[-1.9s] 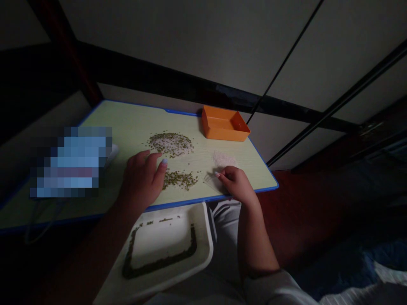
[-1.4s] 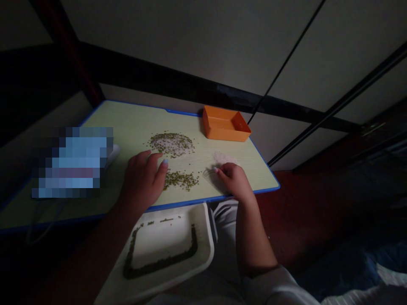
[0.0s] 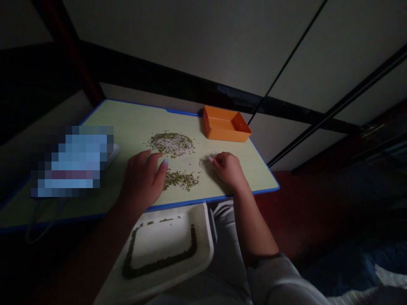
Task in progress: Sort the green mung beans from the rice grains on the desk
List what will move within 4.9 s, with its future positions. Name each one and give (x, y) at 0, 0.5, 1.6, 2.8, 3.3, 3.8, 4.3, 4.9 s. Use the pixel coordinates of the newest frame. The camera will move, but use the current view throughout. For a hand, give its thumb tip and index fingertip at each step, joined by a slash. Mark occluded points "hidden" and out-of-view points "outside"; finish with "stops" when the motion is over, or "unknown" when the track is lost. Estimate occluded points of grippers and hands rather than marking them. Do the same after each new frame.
small clear plastic scraper: (206, 160) (199, 168) (203, 173) (201, 176) (203, 174) (207, 171) (201, 172) (200, 175)
right hand: (210, 160)/(213, 167) (204, 167)/(209, 173) (207, 173)/(214, 179) (205, 175)/(215, 181) (206, 174)/(215, 180) (209, 170)/(218, 178) (205, 171)/(213, 178) (203, 175)/(212, 181)

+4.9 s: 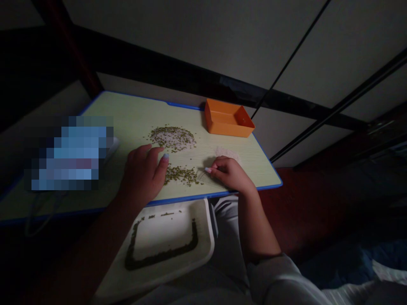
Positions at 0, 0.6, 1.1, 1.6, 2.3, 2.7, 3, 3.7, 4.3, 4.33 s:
small clear plastic scraper: (201, 170) (205, 167) (199, 168) (203, 170) (202, 177) (202, 177) (208, 175) (215, 185) (204, 175) (204, 175)
right hand: (205, 170)/(214, 177) (209, 167)/(216, 174) (203, 166)/(211, 173) (206, 169)/(214, 175) (206, 175)/(215, 181) (206, 175)/(214, 182) (212, 171)/(219, 180) (219, 181)/(218, 185) (209, 173)/(208, 175) (209, 172)/(208, 175)

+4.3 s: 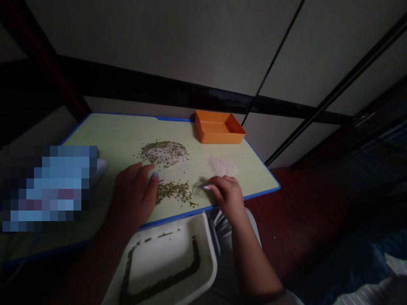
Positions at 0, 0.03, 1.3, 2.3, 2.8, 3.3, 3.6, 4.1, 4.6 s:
small clear plastic scraper: (200, 188) (200, 188) (196, 182) (195, 187) (195, 189) (196, 190) (195, 190) (193, 193) (191, 196)
right hand: (204, 185)/(204, 187) (204, 185)/(204, 187) (202, 178)/(200, 183) (199, 183)/(198, 188) (200, 185)/(198, 189) (201, 185)/(198, 188) (199, 185)/(198, 188) (197, 187)/(196, 191) (195, 190)/(193, 194)

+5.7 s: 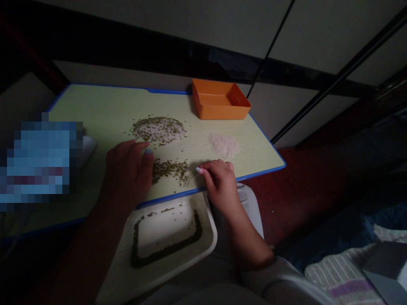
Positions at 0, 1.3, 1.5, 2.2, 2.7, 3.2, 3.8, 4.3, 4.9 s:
small clear plastic scraper: (193, 174) (185, 176) (183, 178) (180, 180) (174, 179) (159, 185) (207, 221) (198, 207) hidden
right hand: (199, 168)/(195, 173) (192, 171)/(190, 175) (192, 173)/(189, 177) (186, 174)/(185, 177) (179, 175)/(179, 178) (163, 179)/(166, 182) (214, 212)/(214, 225) (202, 202)/(199, 210) (201, 208)/(199, 204)

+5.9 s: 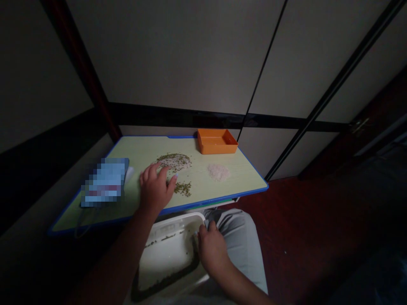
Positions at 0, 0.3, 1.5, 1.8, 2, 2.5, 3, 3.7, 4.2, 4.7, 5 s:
small clear plastic scraper: hidden hidden (198, 207) (197, 187) (196, 184) (194, 180) (205, 174) (173, 187) (170, 183) (179, 168) (178, 171)
white plastic tub: (167, 261) (167, 254) (172, 230) stops
small pile of green mung beans: (182, 189) (182, 189) (182, 189) (182, 189) (182, 189) (182, 189) (182, 189) (173, 190) (172, 186) (178, 186) (178, 186)
left hand: (175, 176)/(172, 169) (168, 174)/(167, 168) (168, 171)/(167, 169) (165, 173)/(166, 170) (164, 174)/(167, 171) (163, 173)/(166, 171) (163, 172)/(166, 171) (159, 171)/(167, 170) stops
right hand: (201, 234)/(199, 232) (201, 235)/(198, 233) (204, 203)/(202, 209) (203, 185)/(204, 190) (203, 182)/(204, 187) (203, 177)/(203, 181) (211, 174)/(211, 178) (177, 184)/(182, 186) (175, 180)/(179, 183) (183, 167)/(187, 169) (182, 171)/(188, 173)

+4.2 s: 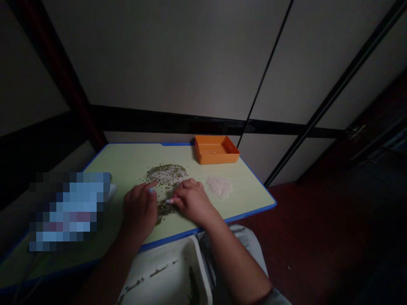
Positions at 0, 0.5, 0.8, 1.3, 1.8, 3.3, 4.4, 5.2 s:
small clear plastic scraper: (163, 203) (174, 184) (173, 188) (181, 200) (189, 205) (198, 197) (197, 198) (194, 197)
right hand: (169, 199)/(174, 202) (178, 183)/(184, 184) (178, 188)/(184, 189) (186, 198)/(192, 199) (191, 202)/(196, 204) (207, 198)/(201, 199) (202, 198)/(200, 200) (200, 197)/(200, 199)

